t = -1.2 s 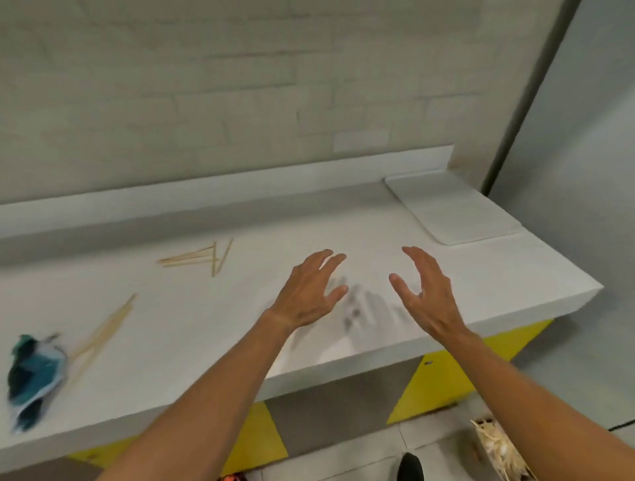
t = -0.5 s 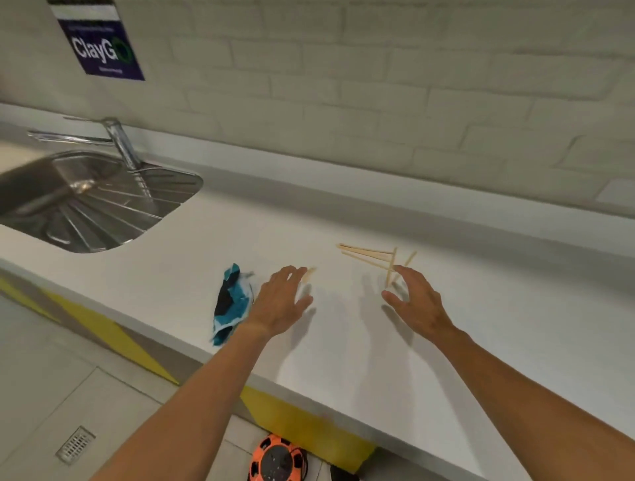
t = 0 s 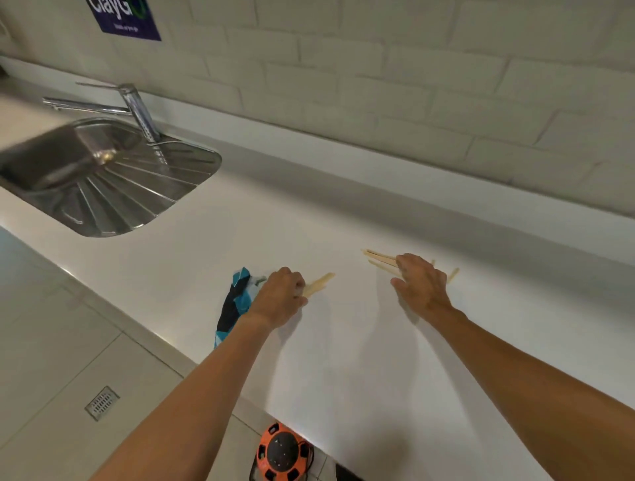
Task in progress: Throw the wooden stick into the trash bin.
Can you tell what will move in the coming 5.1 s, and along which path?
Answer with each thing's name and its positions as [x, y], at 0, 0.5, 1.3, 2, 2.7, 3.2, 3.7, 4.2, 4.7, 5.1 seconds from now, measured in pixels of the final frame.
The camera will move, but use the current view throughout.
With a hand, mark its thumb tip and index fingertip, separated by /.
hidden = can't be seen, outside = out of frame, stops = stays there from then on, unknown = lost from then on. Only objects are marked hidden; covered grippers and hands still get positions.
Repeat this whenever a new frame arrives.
small bunch of wooden sticks: [312, 288] [319, 281] [325, 289] [326, 281] [325, 293] [329, 297] [332, 294] [335, 287] [334, 288] [343, 300]
larger bunch of wooden sticks: [389, 263] [377, 266] [374, 289] [380, 287] [384, 311] [392, 326] [432, 295] [417, 286] [404, 296] [411, 314]
left hand: [305, 297]/[301, 287] [308, 285]/[306, 286] [311, 290]/[314, 290] [301, 288]/[311, 283] [307, 301]/[308, 298] [314, 304]/[313, 302] [318, 304]/[319, 301] [314, 298]/[321, 291] [318, 296]/[320, 294] [342, 298]/[329, 313]
right hand: [394, 280]/[396, 272] [391, 270]/[382, 270] [396, 294]/[387, 290] [393, 296]/[393, 299] [387, 324]/[397, 323] [404, 333]/[404, 336] [416, 304]/[429, 313] [434, 304]/[429, 300] [419, 305]/[420, 309] [428, 331]/[430, 338]

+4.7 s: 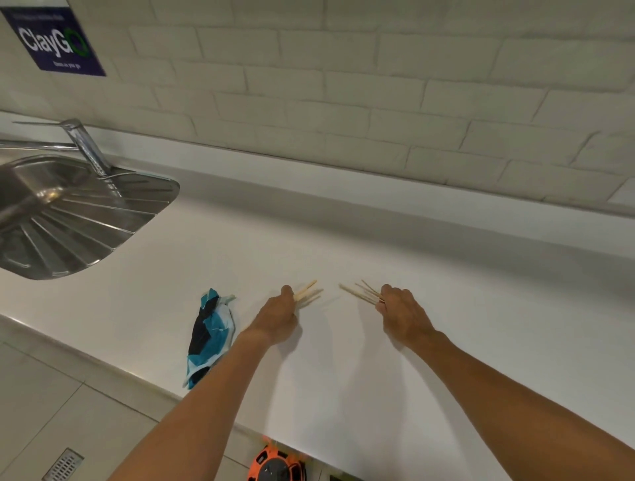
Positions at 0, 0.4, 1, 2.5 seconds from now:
small bunch of wooden sticks: [303, 296] [310, 304] [456, 374] outside
larger bunch of wooden sticks: [369, 296] [377, 311] [555, 412] outside
left hand: [289, 306]/[290, 304] [310, 304]/[299, 320] [440, 382]/[438, 399] outside
right hand: [383, 301]/[384, 304] [392, 323]/[394, 329] [565, 437]/[561, 448] outside

